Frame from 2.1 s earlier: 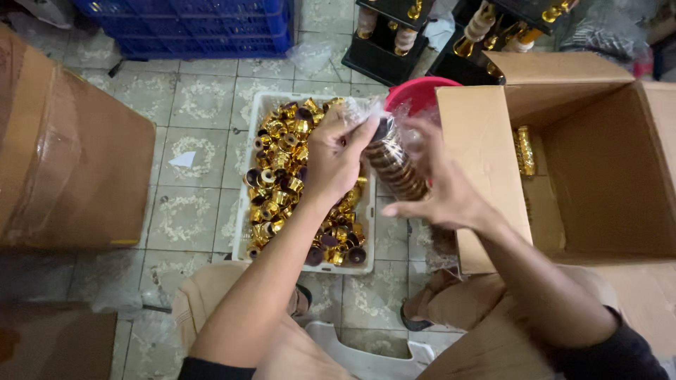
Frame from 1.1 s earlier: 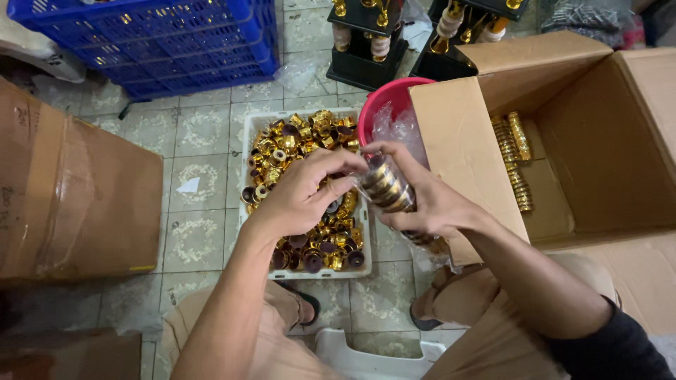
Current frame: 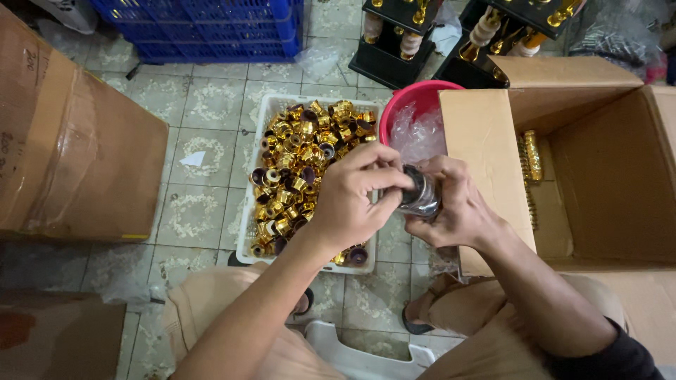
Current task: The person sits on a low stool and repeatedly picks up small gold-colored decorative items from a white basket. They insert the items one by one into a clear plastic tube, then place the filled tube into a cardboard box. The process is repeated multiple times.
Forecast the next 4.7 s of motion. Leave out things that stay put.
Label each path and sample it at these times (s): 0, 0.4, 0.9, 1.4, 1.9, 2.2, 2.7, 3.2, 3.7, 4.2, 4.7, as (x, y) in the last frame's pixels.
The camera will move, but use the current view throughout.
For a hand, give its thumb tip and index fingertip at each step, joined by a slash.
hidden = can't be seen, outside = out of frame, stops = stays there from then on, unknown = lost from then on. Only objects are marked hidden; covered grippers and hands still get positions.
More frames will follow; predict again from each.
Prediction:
filled plastic tube of gold caps: (418, 192) (430, 188) (425, 189) (422, 184) (426, 180) (432, 188) (415, 181) (420, 182) (414, 176) (422, 184) (444, 170)
left hand: (399, 180)/(412, 189) (419, 196)/(427, 183) (440, 216)/(422, 187) (436, 211)/(419, 169) (438, 210)/(418, 174) (436, 212)/(426, 190) (438, 202)/(412, 168) (438, 203)/(414, 170) (430, 201)/(413, 170) (432, 206)/(427, 186) (429, 195)/(419, 176)
right hand: (411, 215)/(428, 170) (415, 204)/(442, 161) (421, 202)/(440, 174) (420, 201)/(443, 167) (418, 200)/(441, 160) (419, 207)/(434, 170) (422, 192)/(444, 164) (424, 188)/(443, 166) (416, 193)/(440, 159) (413, 196)/(430, 163) (407, 203)/(422, 154)

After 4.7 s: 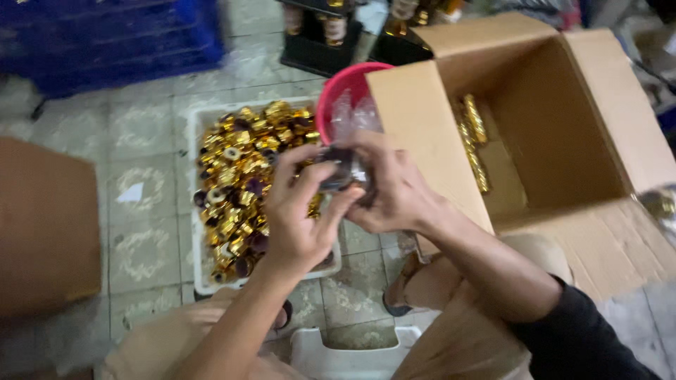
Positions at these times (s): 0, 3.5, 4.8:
filled plastic tube of gold caps: (345, 172) (493, 164) (493, 164)
left hand: (357, 191)/(344, 174) (308, 209)/(301, 212) (293, 184)/(286, 180)
right hand: (346, 200)/(346, 148) (445, 82)/(444, 84) (371, 149)/(367, 143)

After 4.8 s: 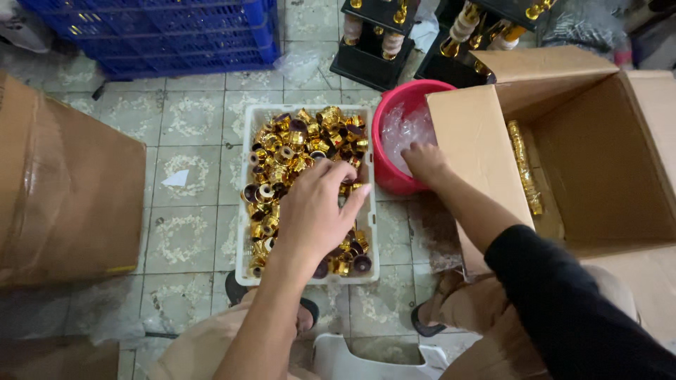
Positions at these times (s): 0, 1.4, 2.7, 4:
clear plastic sleeve: (410, 146) (391, 150) (389, 167) (379, 150)
left hand: (367, 186)/(355, 182) (387, 165)/(390, 156) (371, 165)/(364, 165) (366, 181)/(369, 174)
right hand: (412, 162)/(407, 156) (365, 190)/(379, 173) (393, 158)/(392, 168) (389, 173)/(398, 175)

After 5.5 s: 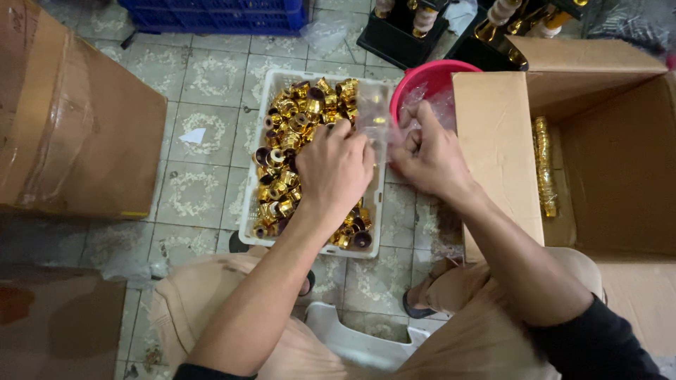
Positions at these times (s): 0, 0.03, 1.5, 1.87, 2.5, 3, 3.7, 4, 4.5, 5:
clear plastic sleeve: (375, 116) (369, 114) (291, 80) (295, 68) (275, 62) (282, 69) (362, 148) (347, 137) (368, 155) (371, 140)
gold decorative cap: hidden hidden hidden hidden hidden hidden hidden (396, 132) (416, 113) (437, 91)
left hand: (364, 145)/(361, 146) (362, 145)/(358, 149) (315, 101)/(257, 49) (320, 93)/(260, 46) (296, 66)/(255, 50) (297, 82)/(263, 60) (384, 140)/(390, 114) (343, 101)/(353, 107) (391, 133)/(393, 123) (384, 159)/(373, 143)
right hand: (397, 152)/(401, 124) (396, 153)/(401, 125) (364, 149)/(387, 121) (369, 124)/(385, 107) (362, 121)/(367, 108) (350, 112)/(348, 101) (362, 152)/(364, 122) (398, 135)/(409, 94) (377, 160)/(388, 154) (442, 110)/(454, 102)

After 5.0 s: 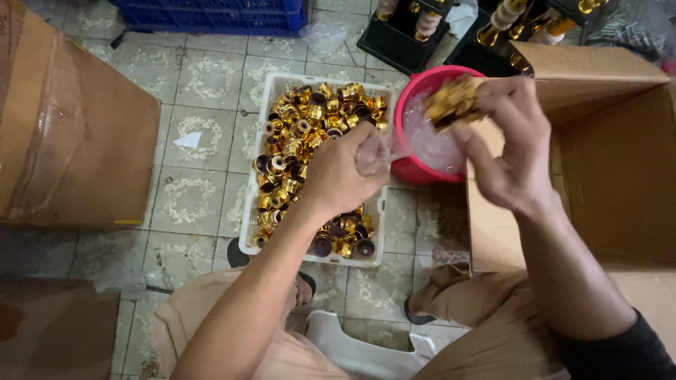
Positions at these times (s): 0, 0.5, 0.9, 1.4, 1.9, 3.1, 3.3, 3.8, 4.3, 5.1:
clear plastic sleeve: (380, 151) (391, 157) (390, 168) (393, 172) (387, 157) (388, 127) (276, 74) (252, 58) (285, 50) (345, 80)
gold decorative cap: (452, 103) (404, 137) (403, 157) (392, 174) hidden (353, 161) (268, 118) (243, 103) (262, 108) (289, 113)
left hand: (394, 171)/(383, 154) (403, 169)/(397, 141) (405, 181)/(408, 137) (419, 193)/(412, 155) (408, 185)/(404, 141) (384, 182)/(378, 176) (309, 124)/(288, 103) (276, 90)/(252, 87) (290, 96)/(267, 89) (317, 113)/(295, 88)
right hand: (457, 124)/(469, 115) (409, 162)/(414, 150) (394, 185)/(408, 172) (406, 209)/(400, 184) (397, 174)/(394, 160) (489, 131)/(488, 96) (469, 74)/(459, 77) (374, 129)/(365, 120) (352, 154)/(339, 138) (408, 84)/(417, 90)

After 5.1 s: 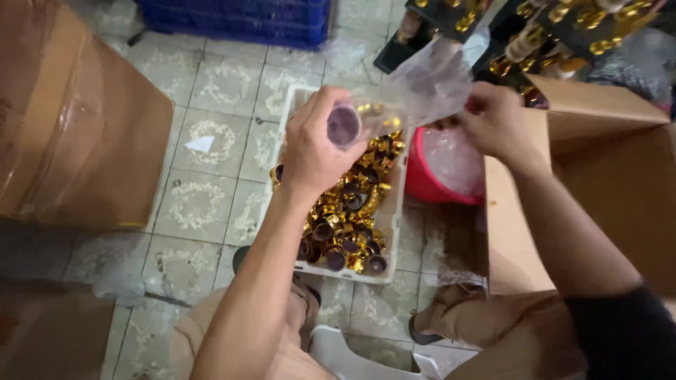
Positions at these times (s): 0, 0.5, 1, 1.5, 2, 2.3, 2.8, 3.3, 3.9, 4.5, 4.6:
clear plastic sleeve: (401, 97) (428, 176) (426, 190) (446, 196) (439, 197) (446, 196) (361, 118) (362, 92) (366, 75) (379, 98) (392, 108)
gold decorative cap: (342, 125) (372, 182) (390, 204) (397, 218) (402, 222) (405, 225) (348, 179) (339, 155) (339, 140) (367, 157) (382, 165)
gold decorative cap: (456, 118) (517, 183) (488, 196) (415, 203) (414, 206) (416, 209) (353, 161) (342, 134) (343, 118) (370, 141) (387, 150)
left hand: (368, 126)/(352, 102) (390, 178)/(387, 169) (410, 209)/(404, 192) (428, 225)/(416, 201) (437, 248)/(420, 201) (435, 244)/(423, 199) (388, 179)/(354, 127) (374, 147)/(345, 120) (371, 130)/(343, 104) (408, 167)/(390, 142) (426, 179)/(408, 153)
right hand: (447, 105)/(455, 111) (535, 174)/(536, 156) (511, 191)/(525, 173) (473, 211)/(471, 205) (477, 187)/(479, 187) (474, 202)/(475, 199) (482, 147)/(463, 140) (377, 172)/(381, 172) (355, 128)/(357, 135) (427, 105)/(421, 118) (435, 120)/(433, 124)

